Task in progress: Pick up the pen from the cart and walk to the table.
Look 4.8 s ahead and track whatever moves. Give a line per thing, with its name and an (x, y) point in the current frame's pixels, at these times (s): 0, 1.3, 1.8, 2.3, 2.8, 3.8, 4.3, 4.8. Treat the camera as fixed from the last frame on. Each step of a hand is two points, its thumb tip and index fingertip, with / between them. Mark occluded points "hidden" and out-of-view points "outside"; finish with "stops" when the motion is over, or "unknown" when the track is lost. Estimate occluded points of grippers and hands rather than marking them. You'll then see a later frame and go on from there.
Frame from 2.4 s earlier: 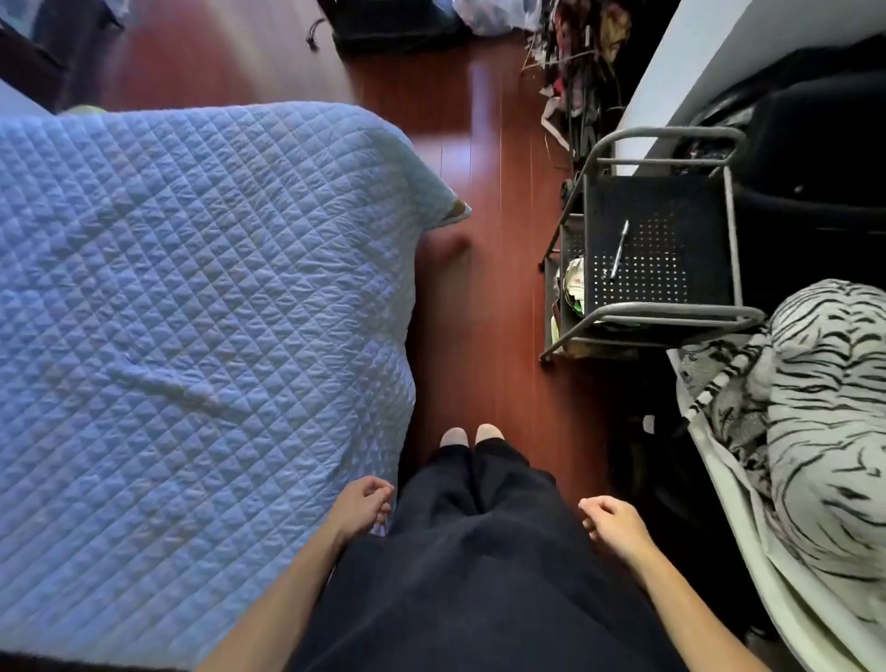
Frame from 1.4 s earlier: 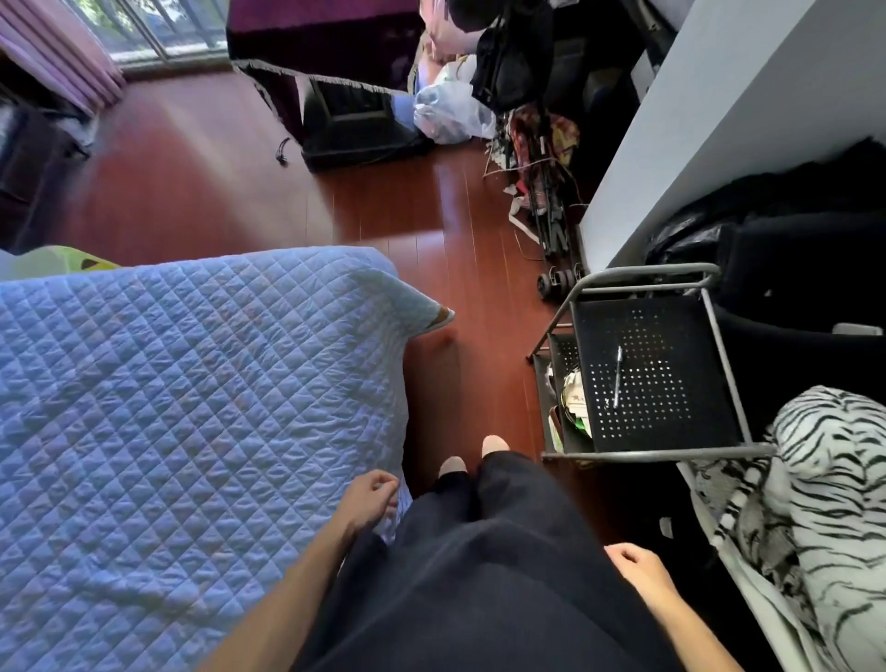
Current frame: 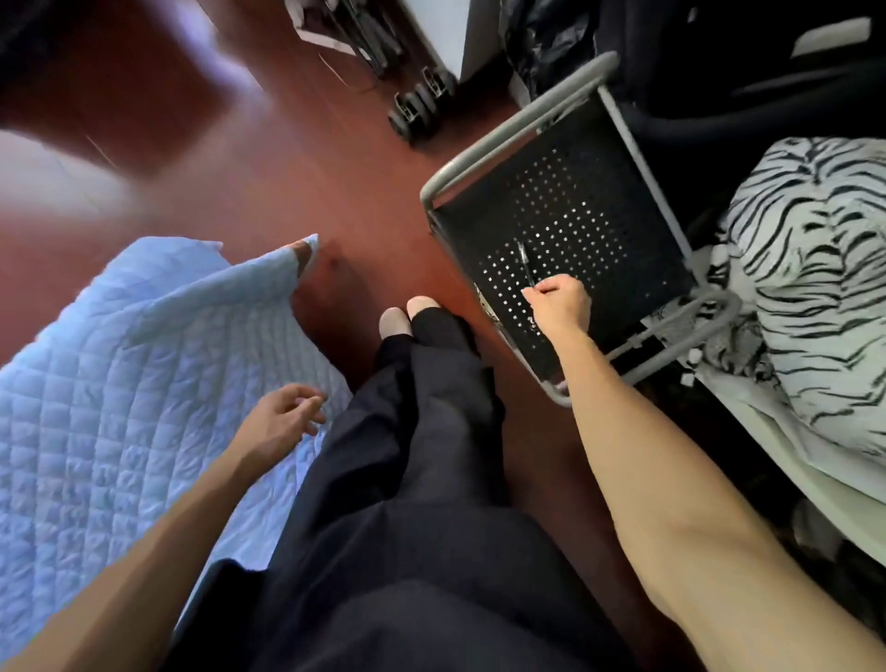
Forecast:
clear pen barrel with black grip: (530, 277) (441, 345) (360, 319) (169, 176) outside outside outside outside
clear pen cap with black clip: (522, 252) (413, 288) (315, 265) (113, 101) outside outside outside outside
left hand: (313, 402)/(323, 406) (269, 502)/(281, 503) unknown
right hand: (528, 292)/(533, 292) (422, 338)/(422, 330) (329, 310)/(326, 312) (108, 148)/(105, 151) outside unknown

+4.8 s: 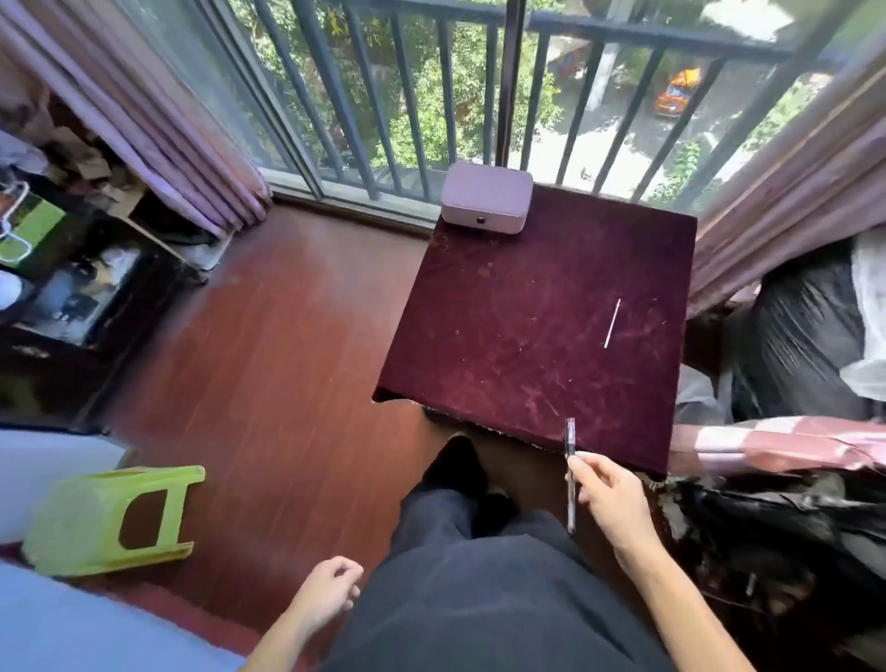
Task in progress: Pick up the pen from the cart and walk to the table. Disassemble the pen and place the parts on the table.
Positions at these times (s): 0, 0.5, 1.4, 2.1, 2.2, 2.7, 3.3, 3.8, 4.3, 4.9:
clear pen barrel with black grip: (570, 482) (572, 421) (521, 368) (515, 363) (517, 364) (518, 355) (520, 356) (523, 347) (507, 327) (508, 324)
clear pen cap with black clip: (570, 434) (584, 380) (527, 340) (525, 352) (527, 353) (526, 350) (527, 351) (530, 339) (523, 298) (524, 293)
left hand: (351, 582)/(358, 594) (413, 393)/(418, 398) (526, 345)/(533, 353) (514, 355)/(528, 361) (517, 355)/(527, 367) (516, 352)/(525, 365) (519, 354)/(524, 368) (521, 345)/(526, 354) (508, 328)/(515, 329) (507, 325)/(516, 326)
right hand: (573, 465)/(565, 462) (579, 407)/(572, 403) (521, 365)/(523, 361) (531, 356)/(524, 356) (532, 358)/(525, 358) (525, 356)/(522, 355) (527, 354)/(521, 357) (530, 339)/(526, 344) (525, 296)/(527, 291) (526, 290)/(528, 285)

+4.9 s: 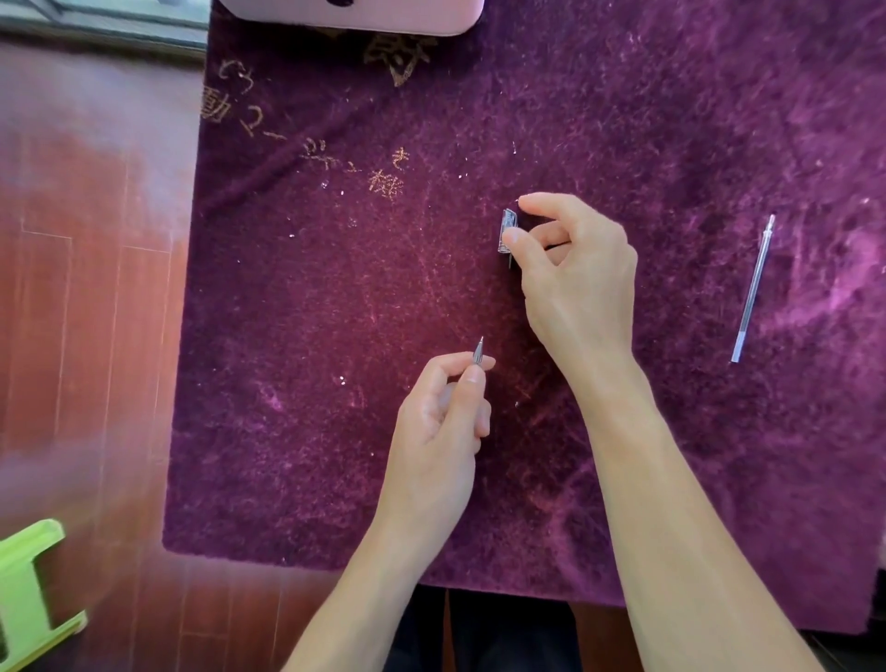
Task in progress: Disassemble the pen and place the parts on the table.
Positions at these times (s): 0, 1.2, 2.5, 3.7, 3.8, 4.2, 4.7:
clear pen barrel with black grip: (476, 362) (523, 405) (563, 434) (546, 430) (545, 429) (536, 405) (515, 350)
small metal pen tip cone: (479, 348) (537, 373) (580, 421) (562, 407) (562, 400) (573, 353) (547, 254)
thin ink refill: hidden hidden hidden hidden hidden (551, 377) (526, 321)
left hand: (473, 367)/(501, 364) (527, 417)/(530, 409) (554, 445)/(568, 442) (534, 443)/(546, 434) (533, 443)/(546, 434) (526, 416)/(539, 410) (507, 359)/(523, 355)
right hand: (515, 228)/(516, 206) (531, 377)/(529, 382) (596, 407)/(567, 400) (569, 404)/(563, 406) (571, 399)/(560, 402) (590, 358)/(568, 350) (558, 259)/(554, 251)

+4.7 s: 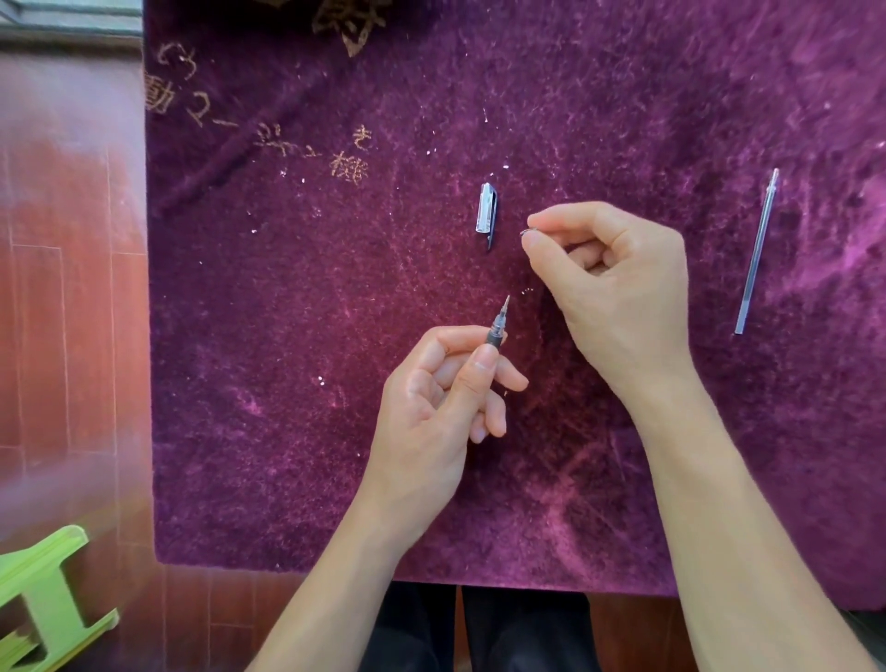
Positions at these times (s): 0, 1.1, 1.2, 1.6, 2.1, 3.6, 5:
clear pen barrel with black grip: (494, 338) (498, 321) (504, 329) (523, 379) (539, 429) (586, 396) (585, 383)
thin ink refill: (504, 306) (507, 290) (513, 298) (534, 351) (554, 411) (690, 273) (689, 254)
left hand: (486, 349)/(503, 343) (491, 333)/(507, 324) (496, 343)/(512, 334) (511, 393)/(528, 379) (527, 445)/(544, 434) (580, 410)/(596, 404) (578, 398)/(595, 393)
right hand: (538, 236)/(534, 227) (548, 224)/(543, 213) (565, 234)/(555, 228) (556, 361)/(536, 360) (569, 406)/(553, 405) (708, 188)/(694, 200) (770, 180)/(772, 189)

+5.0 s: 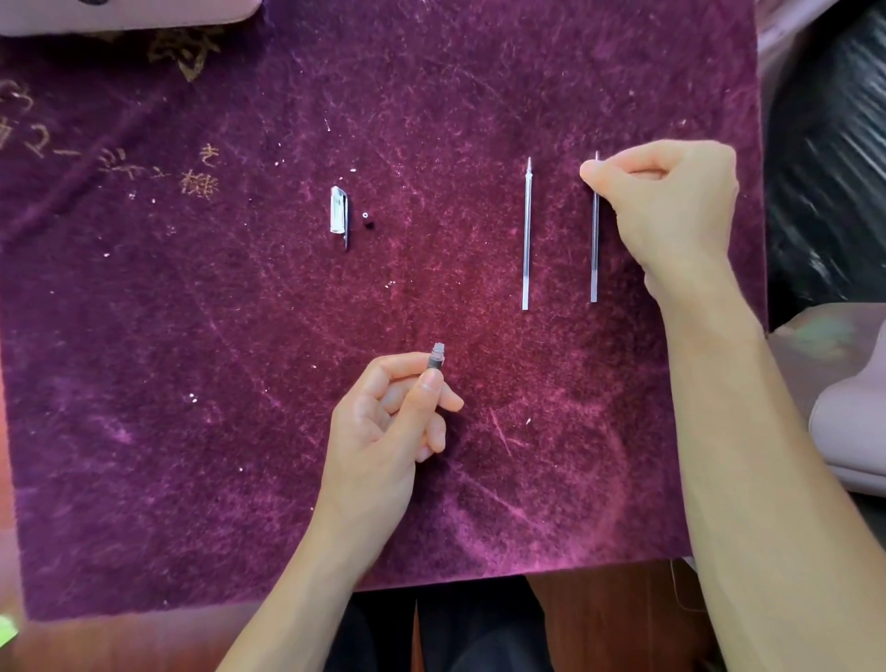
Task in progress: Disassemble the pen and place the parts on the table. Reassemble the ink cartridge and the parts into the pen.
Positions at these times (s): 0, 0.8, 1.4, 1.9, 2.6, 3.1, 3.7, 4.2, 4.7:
clear pen barrel with black grip: (436, 360) (403, 372) (351, 393) (359, 400) (375, 393) (378, 381) (366, 375) (341, 338) (337, 332)
thin ink refill: (595, 230) (487, 280) (424, 309) (415, 309) (394, 332) (387, 353) (378, 347) (352, 306) (348, 301)
left hand: (431, 375)/(448, 369) (397, 388)/(417, 377) (343, 408)/(362, 400) (348, 416)/(365, 409) (366, 408)/(384, 399) (366, 397)/(384, 384) (359, 388)/(377, 377) (335, 352)/(352, 344) (331, 346)/(348, 336)
right hand: (586, 160)/(593, 168) (519, 210)/(510, 236) (466, 259)/(455, 271) (454, 245)/(444, 252) (411, 280)/(404, 287) (399, 341)/(391, 338) (389, 355)/(373, 360) (381, 235)/(386, 216) (367, 218)/(365, 210)

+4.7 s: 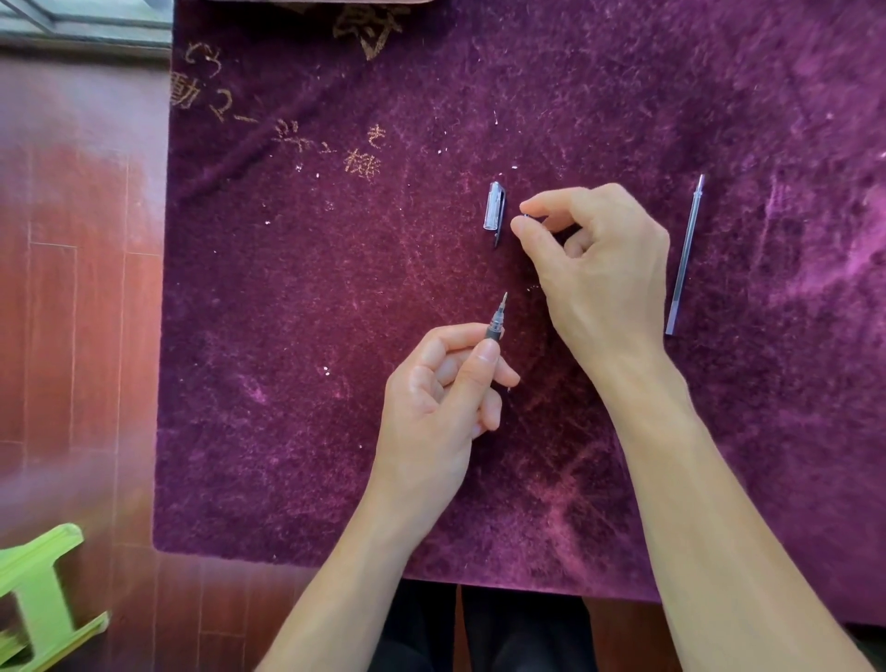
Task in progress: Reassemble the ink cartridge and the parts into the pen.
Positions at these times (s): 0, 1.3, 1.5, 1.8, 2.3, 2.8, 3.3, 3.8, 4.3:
clear pen barrel with black grip: (493, 333) (505, 381) (506, 376) (510, 375) (521, 380) (536, 398) (549, 405) (547, 399) (491, 355)
small metal pen tip cone: (522, 215) (518, 345) (520, 346) (520, 352) (535, 354) (551, 374) (563, 383) (563, 370) (496, 326)
left hand: (486, 346)/(503, 339) (493, 395)/(509, 385) (495, 391)/(510, 380) (497, 390)/(517, 383) (510, 396)/(527, 387) (524, 412)/(540, 402) (534, 417)/(554, 410) (538, 416)/(558, 410) (488, 375)/(500, 351)
right hand: (528, 219)/(526, 210) (533, 357)/(527, 322) (534, 357)/(527, 325) (532, 361)/(513, 337) (535, 366)/(524, 362) (549, 382)/(536, 380) (565, 391)/(541, 391) (570, 380)/(549, 376) (544, 292)/(542, 287)

